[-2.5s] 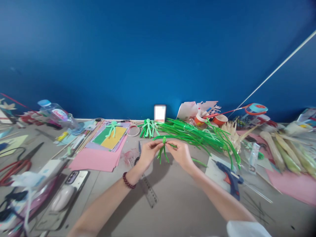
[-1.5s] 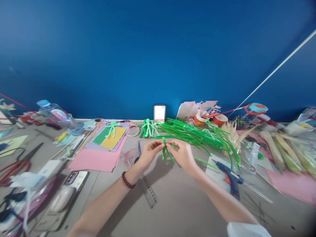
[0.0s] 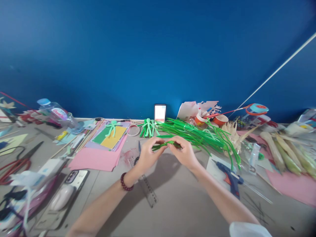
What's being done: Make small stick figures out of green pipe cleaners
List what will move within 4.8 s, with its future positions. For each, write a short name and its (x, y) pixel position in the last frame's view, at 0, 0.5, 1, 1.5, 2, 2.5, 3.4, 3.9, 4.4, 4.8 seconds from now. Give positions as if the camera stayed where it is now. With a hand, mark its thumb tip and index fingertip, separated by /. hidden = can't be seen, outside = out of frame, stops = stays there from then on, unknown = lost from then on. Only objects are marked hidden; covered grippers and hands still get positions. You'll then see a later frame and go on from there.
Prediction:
left hand: (166, 146)/(166, 144) (164, 146)/(163, 147) (163, 145)/(164, 142) (164, 148)/(164, 149) stops

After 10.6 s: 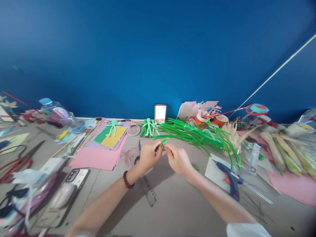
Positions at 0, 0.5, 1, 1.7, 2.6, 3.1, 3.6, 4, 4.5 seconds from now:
left hand: (160, 146)/(161, 151) (162, 144)/(159, 151) (162, 143)/(160, 151) (164, 147)/(161, 153) (165, 145)/(166, 153) (166, 147)/(162, 154) (167, 144)/(167, 147) (165, 144)/(164, 145) (166, 145)/(162, 151)
right hand: (167, 149)/(163, 150) (165, 146)/(162, 149) (164, 145)/(163, 144) (166, 146)/(164, 148) (167, 144)/(170, 146) (167, 145)/(166, 146) (166, 143)/(168, 145) (167, 144)/(168, 143) (168, 147)/(165, 152)

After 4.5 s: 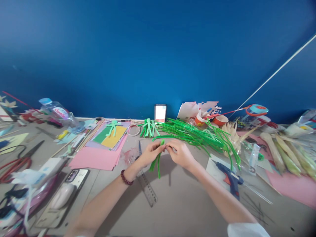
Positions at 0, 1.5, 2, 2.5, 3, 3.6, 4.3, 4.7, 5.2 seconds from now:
left hand: (166, 145)/(162, 151) (162, 143)/(164, 146) (162, 142)/(162, 147) (162, 143)/(162, 148) (162, 144)/(160, 150) (163, 143)/(162, 149) (155, 143)/(156, 141) (161, 146)/(163, 144) (159, 148)/(162, 145)
right hand: (167, 147)/(165, 152) (171, 144)/(167, 147) (169, 146)/(167, 149) (168, 146)/(168, 154) (169, 148)/(168, 153) (171, 147)/(169, 151) (174, 145)/(170, 141) (167, 146)/(167, 143) (165, 146)/(165, 145)

